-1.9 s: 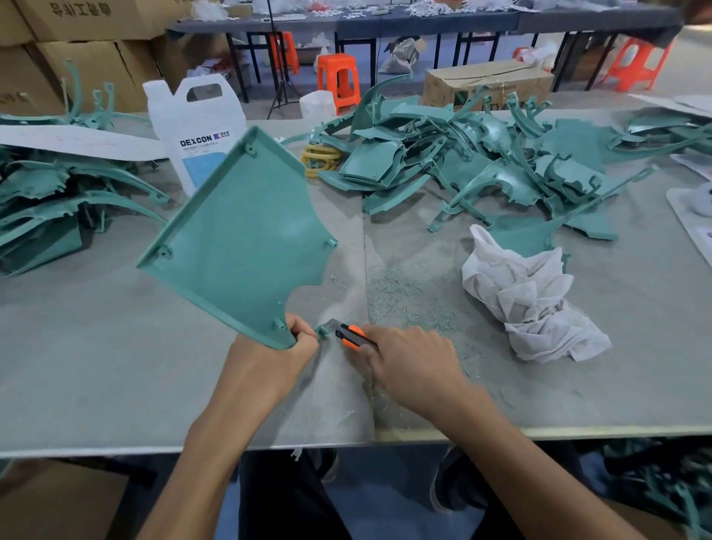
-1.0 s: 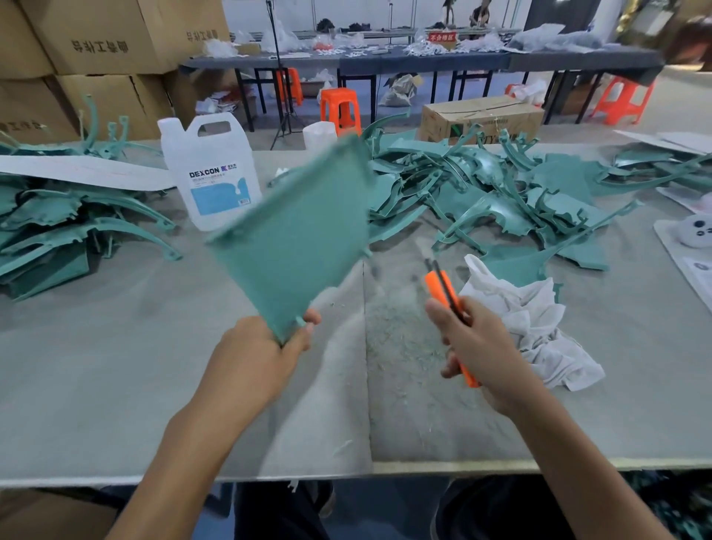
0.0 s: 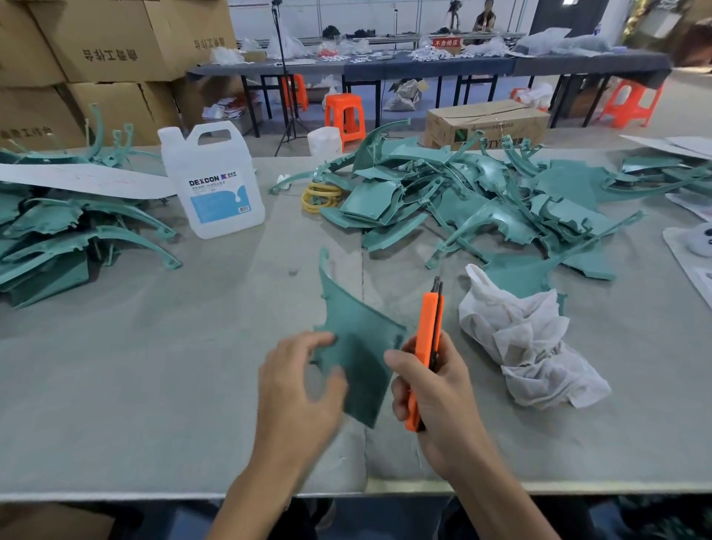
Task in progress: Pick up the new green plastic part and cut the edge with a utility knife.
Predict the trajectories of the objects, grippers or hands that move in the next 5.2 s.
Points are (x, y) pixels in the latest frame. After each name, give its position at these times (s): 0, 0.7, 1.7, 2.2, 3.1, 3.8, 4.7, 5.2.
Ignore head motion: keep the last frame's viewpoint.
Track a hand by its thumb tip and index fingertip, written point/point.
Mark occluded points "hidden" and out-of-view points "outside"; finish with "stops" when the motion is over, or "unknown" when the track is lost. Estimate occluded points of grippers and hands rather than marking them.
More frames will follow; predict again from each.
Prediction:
green plastic part with a curved arm: (358, 351) (290, 356) (303, 360) (298, 352) (288, 358) (287, 352) (295, 360) (290, 355)
orange utility knife: (426, 345) (373, 367) (352, 342) (368, 282) (333, 368) (375, 288) (341, 307) (401, 269)
left hand: (338, 372)/(333, 335) (291, 377)/(279, 335) (293, 392)/(282, 337) (286, 383)/(273, 332) (289, 374)/(272, 334) (287, 372)/(273, 333) (295, 378)/(274, 349) (292, 377)/(273, 351)
right hand: (382, 358)/(403, 357) (377, 377)/(371, 378) (355, 348)/(357, 352) (369, 284)/(377, 295) (338, 377)/(339, 380) (374, 286)/(389, 301) (335, 308)/(349, 306) (402, 271)/(416, 280)

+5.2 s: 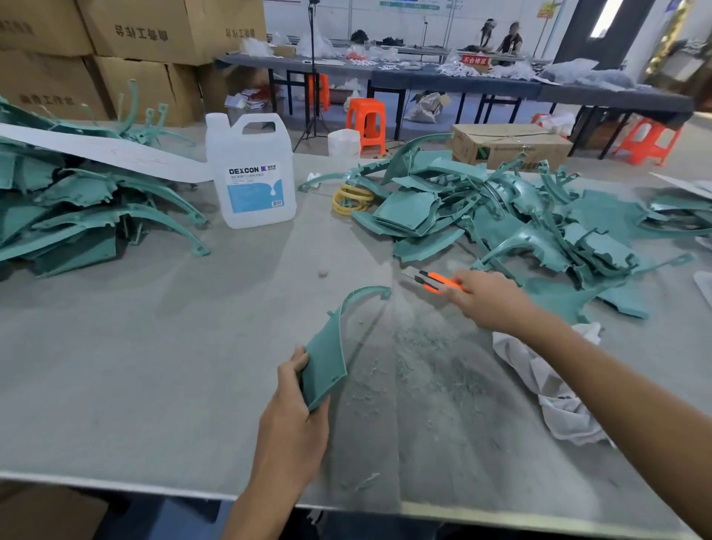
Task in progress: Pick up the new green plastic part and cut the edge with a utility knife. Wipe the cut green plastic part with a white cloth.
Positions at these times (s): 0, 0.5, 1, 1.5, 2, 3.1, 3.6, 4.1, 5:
green plastic part with a curved arm: (325, 360) (328, 362) (327, 360) (307, 361) (319, 358) (328, 360) (336, 367) (355, 402) (365, 414)
orange utility knife: (439, 284) (406, 295) (426, 285) (357, 350) (418, 301) (456, 289) (513, 390) stops
white cloth: (556, 387) (556, 387) (556, 387) (556, 387) (556, 387) (556, 387) (597, 377) (606, 352) (485, 407)
left hand: (326, 383)/(308, 353) (327, 383)/(308, 353) (328, 384)/(312, 354) (312, 373)/(303, 357) (323, 377)/(309, 353) (329, 381)/(314, 353) (341, 401)/(318, 352) (292, 394)/(288, 381) (268, 322)/(288, 347)
right hand: (442, 286)/(453, 297) (389, 296)/(399, 305) (426, 281)/(437, 292) (348, 359)/(344, 365) (404, 300)/(413, 314) (448, 288)/(465, 299) (506, 338)/(506, 317) (578, 326)/(572, 340) (432, 324)/(425, 330)

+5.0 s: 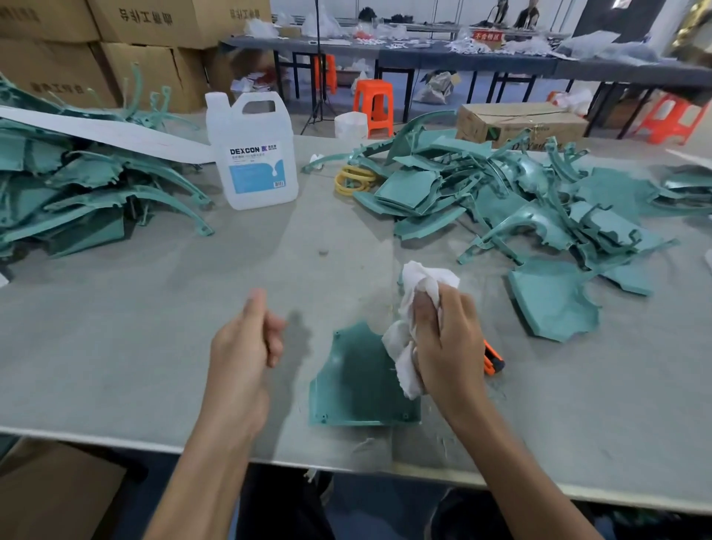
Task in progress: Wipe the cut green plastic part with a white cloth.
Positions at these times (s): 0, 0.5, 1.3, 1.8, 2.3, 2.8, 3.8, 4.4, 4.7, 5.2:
green plastic part with a curved arm: (358, 381) (350, 361) (393, 299) (405, 305) (386, 293) (377, 256) (391, 321) (377, 309) (361, 304) (339, 276)
white cloth: (414, 317) (366, 311) (478, 340) (437, 374) (451, 320) (393, 322) (378, 241) (356, 219) (493, 99) (408, 267)
left hand: (264, 293)/(284, 316) (331, 339)/(336, 350) (341, 288)/(347, 299) (423, 319)/(392, 277) (378, 297)/(407, 298) (358, 303)/(376, 300) (382, 305)/(388, 268) (376, 321)/(384, 253) (355, 322)/(365, 268) (320, 269)/(331, 253)
right hand: (424, 295)/(418, 302) (379, 346)/(382, 315) (461, 268)/(435, 265) (418, 288)/(421, 297) (453, 221)/(439, 260) (356, 324)/(370, 305) (354, 252)/(356, 233) (371, 221)/(362, 208) (491, 98)/(502, 90) (401, 275)/(392, 268)

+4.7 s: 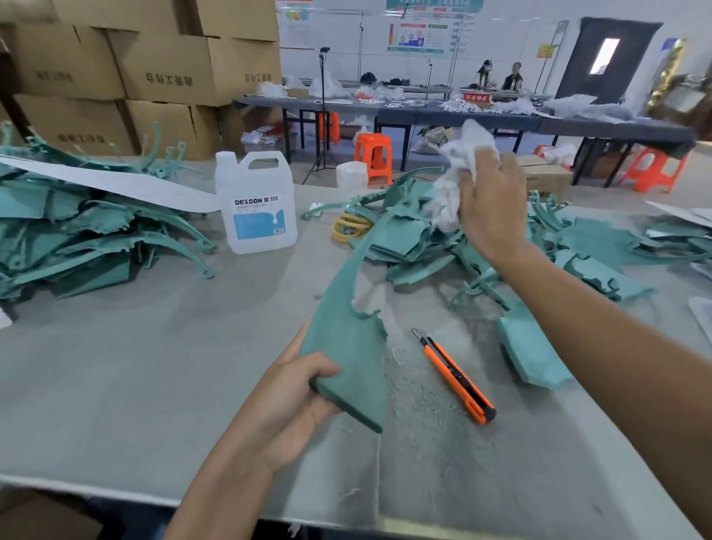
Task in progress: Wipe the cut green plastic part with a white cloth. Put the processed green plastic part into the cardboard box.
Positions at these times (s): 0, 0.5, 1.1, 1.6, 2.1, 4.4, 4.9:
green plastic part with a curved arm: (347, 351) (328, 322) (332, 328) (319, 324) (367, 355) hidden hidden
white cloth: (458, 173) (384, 317) (368, 252) (385, 268) (442, 267) hidden (605, 427)
left hand: (341, 368)/(353, 315) (310, 315)/(322, 300) (324, 378)/(346, 311) (325, 371)/(331, 303) (334, 367)/(353, 350) unknown
right hand: (466, 165)/(476, 157) (389, 321)/(381, 314) (378, 261)/(355, 239) (367, 277)/(383, 262) (425, 270)/(420, 268) unknown

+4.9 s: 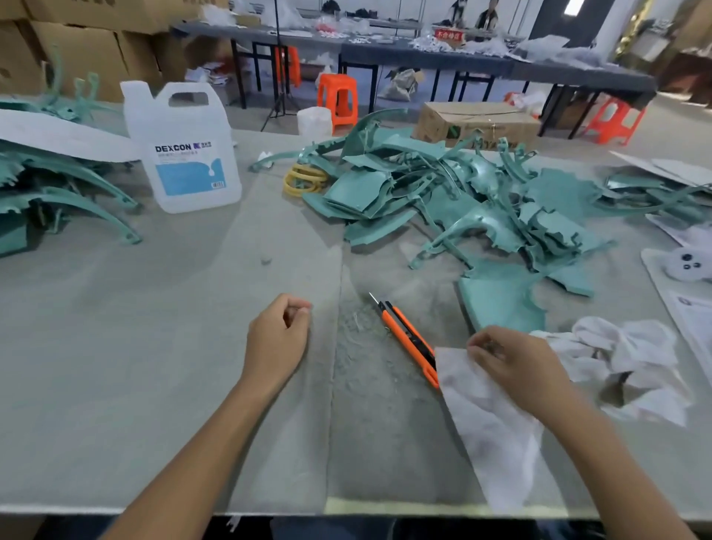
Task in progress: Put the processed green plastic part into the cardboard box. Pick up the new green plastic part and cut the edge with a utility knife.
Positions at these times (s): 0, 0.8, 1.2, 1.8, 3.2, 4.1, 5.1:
orange utility knife: (408, 340) (408, 340) (408, 340) (387, 317) (359, 342) (381, 324) (358, 346)
white cloth: (562, 390) (594, 393) stops
green plastic part with a curved arm: (501, 298) (495, 304) (494, 284) (325, 333) (306, 301) stops
left hand: (302, 312)/(311, 311) (304, 312)/(316, 311) (303, 311)/(311, 311) (342, 389)/(319, 321) (313, 308)/(302, 298) (312, 310)/(307, 305) (315, 320)/(307, 303)
right hand: (475, 356)/(473, 354) (520, 298)/(534, 312) (524, 280)/(528, 289) (369, 306)/(368, 304) (373, 355)/(374, 330) (396, 339)/(403, 314) (376, 356)/(375, 329)

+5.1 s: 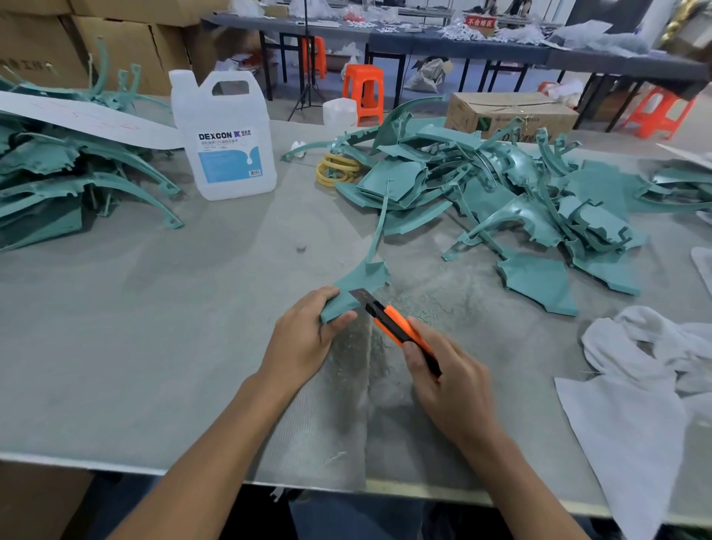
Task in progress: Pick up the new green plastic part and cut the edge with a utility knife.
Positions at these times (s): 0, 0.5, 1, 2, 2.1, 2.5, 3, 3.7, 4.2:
orange utility knife: (400, 331) (419, 315) (439, 308) (425, 347) (425, 345) (429, 338) stops
green plastic part with a curved arm: (356, 287) (355, 288) (353, 303) (355, 312) stops
left hand: (354, 305)/(342, 290) (352, 302)/(341, 290) (336, 325)/(338, 301) (367, 338)/(344, 285) (366, 337)/(345, 286) (367, 338)/(345, 286) (365, 339)/(346, 287) (366, 340)/(348, 288) (371, 342)/(349, 288)
right hand: (413, 343)/(412, 317) (426, 327)/(429, 303) (445, 325)/(451, 300) (433, 359)/(442, 355) (435, 352)/(447, 353) (436, 347)/(447, 352) (434, 351)/(444, 352) (437, 349)/(448, 352) (436, 352)/(449, 355)

